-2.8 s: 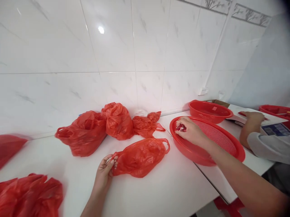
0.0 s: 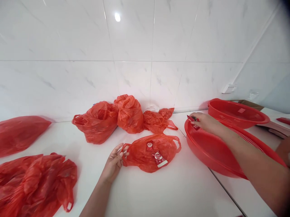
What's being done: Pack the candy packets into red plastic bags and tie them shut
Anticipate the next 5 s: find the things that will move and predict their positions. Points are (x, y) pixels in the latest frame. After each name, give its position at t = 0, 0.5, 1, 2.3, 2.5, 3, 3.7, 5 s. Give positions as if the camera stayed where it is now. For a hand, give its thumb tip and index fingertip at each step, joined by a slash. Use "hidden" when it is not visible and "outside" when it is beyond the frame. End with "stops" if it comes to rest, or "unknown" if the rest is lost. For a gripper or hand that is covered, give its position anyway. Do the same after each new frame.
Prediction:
red plastic bag: (150, 153) (145, 155) (145, 152) (149, 151) (150, 151) (150, 141) (148, 145) (147, 147)
red and white candy packets: (190, 132) (146, 150) (146, 150) (146, 150) (146, 150) hidden hidden hidden
left hand: (123, 152)/(123, 144) (122, 153)/(122, 144) (115, 149)/(116, 140) (123, 153)/(122, 143) (123, 154)/(121, 144) (118, 122)/(114, 114) (140, 150)/(130, 133) (136, 141)/(136, 137)

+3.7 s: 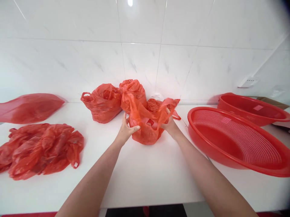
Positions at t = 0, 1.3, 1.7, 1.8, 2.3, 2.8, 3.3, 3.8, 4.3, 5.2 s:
red plastic bag: (147, 125) (147, 130) (144, 131) (144, 131) (147, 134) (149, 132) stops
left hand: (139, 128)/(132, 114) (136, 122)/(137, 120) unknown
right hand: (157, 125)/(161, 109) (161, 117)/(159, 116) (158, 111)/(153, 115) (156, 111)/(151, 115) (146, 117)/(147, 120) (150, 116)/(150, 118) (149, 121)/(150, 118) (150, 121)/(149, 120) (152, 122)/(150, 118) (157, 117)/(157, 115)

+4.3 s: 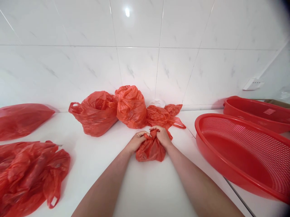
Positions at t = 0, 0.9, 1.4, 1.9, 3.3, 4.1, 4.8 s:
red plastic bag: (150, 148) (153, 146) (151, 138) (151, 143) (170, 133) (179, 129) (186, 132)
left hand: (151, 136)/(150, 138) (144, 132)/(145, 133) (132, 127)/(133, 125) (143, 134)/(143, 125) outside (40, 160)/(34, 142) (151, 152)/(153, 143)
right hand: (153, 133)/(151, 129) (159, 127)/(159, 125) (169, 126)/(167, 124) (158, 126)/(159, 131) (158, 132)/(158, 134) (164, 128)/(163, 125) (166, 125)/(167, 119)

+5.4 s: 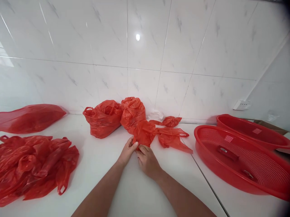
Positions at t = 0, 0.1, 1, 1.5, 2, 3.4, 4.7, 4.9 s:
red plastic bag: (145, 134) (145, 136) (143, 142) (148, 146) (153, 147) (149, 151) (148, 160) (149, 158)
left hand: (138, 143)/(139, 137) (138, 143)/(138, 139) (129, 139)/(127, 142) (124, 138)/(119, 142) (131, 140)/(132, 141) (149, 151)/(150, 155) (134, 163)/(141, 147) (135, 161)/(141, 147)
right hand: (141, 155)/(134, 150) (141, 157)/(136, 156) (160, 141)/(159, 143) (172, 138)/(172, 141) (180, 136)/(181, 134) (149, 149)/(150, 151) (155, 148)/(154, 152) (158, 146)/(154, 149)

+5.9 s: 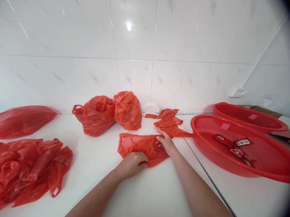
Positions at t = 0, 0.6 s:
left hand: (145, 164)/(148, 166) (147, 162)/(147, 152)
right hand: (157, 137)/(158, 131) (149, 146)/(149, 136)

